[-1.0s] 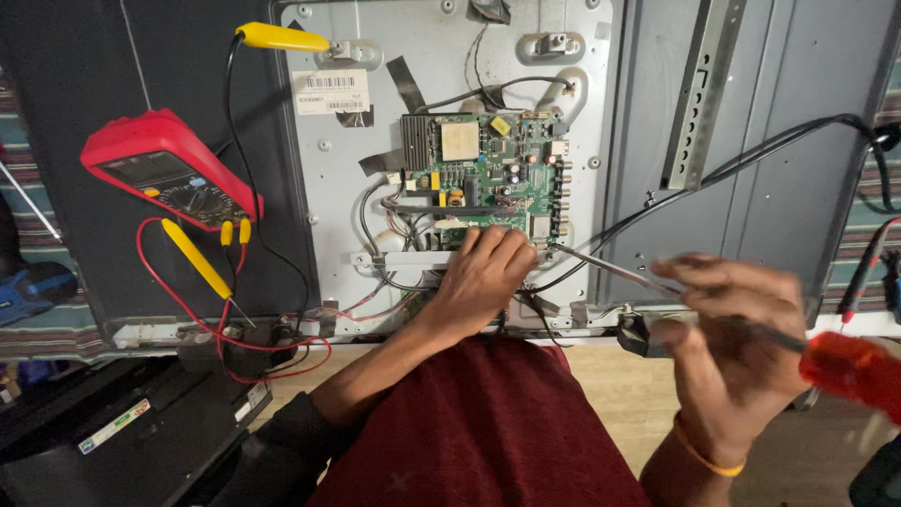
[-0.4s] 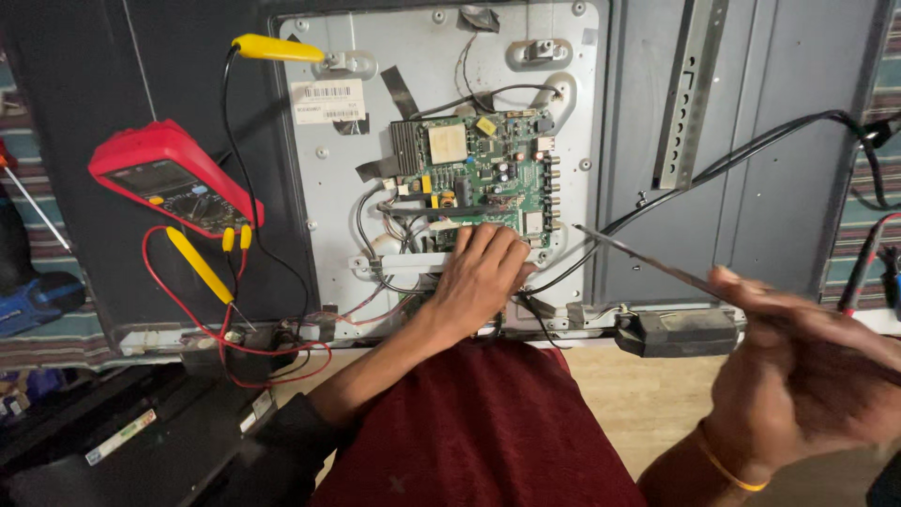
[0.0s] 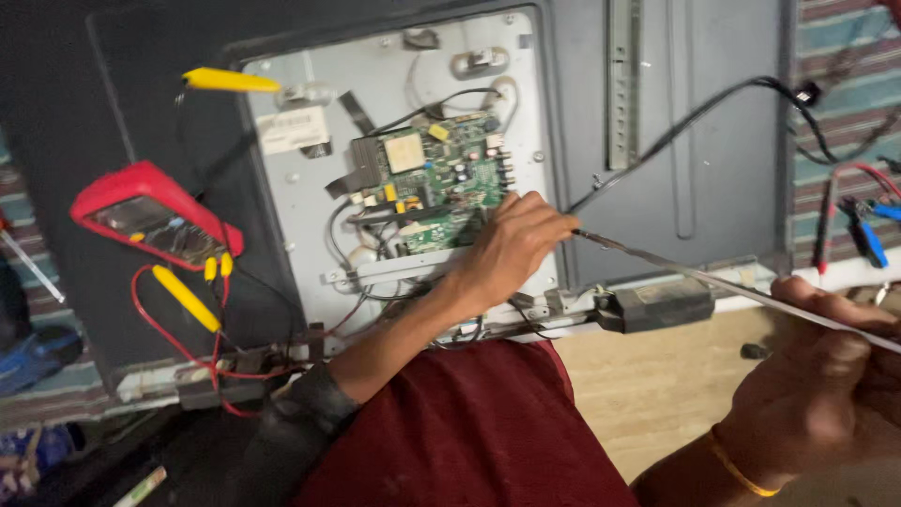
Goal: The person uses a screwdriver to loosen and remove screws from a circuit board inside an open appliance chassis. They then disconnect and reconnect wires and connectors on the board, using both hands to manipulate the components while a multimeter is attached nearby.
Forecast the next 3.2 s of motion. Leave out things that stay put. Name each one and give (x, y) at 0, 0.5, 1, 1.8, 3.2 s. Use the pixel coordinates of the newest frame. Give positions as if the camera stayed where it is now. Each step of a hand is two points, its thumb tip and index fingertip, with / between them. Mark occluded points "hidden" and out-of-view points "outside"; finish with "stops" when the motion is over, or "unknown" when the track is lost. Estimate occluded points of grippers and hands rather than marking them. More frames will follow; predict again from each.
long red-handled screwdriver: (802, 313) (809, 256) (702, 73) (699, 89) (699, 89)
green main circuit board: (434, 180) (434, 180) (434, 180) (441, 184) (459, 163)
black wrapped cable with connector: (397, 215) (397, 215) (397, 215) (312, 167) (365, 176)
left hand: (562, 240)/(575, 222) (569, 232)/(577, 212) (370, 224)/(365, 207) (341, 171)/(331, 176) (400, 163)/(381, 129)
right hand: (837, 326)/(844, 310) (800, 247)/(800, 231) (719, 103)/(716, 78) (511, 153)/(526, 132) (540, 133)/(558, 119)

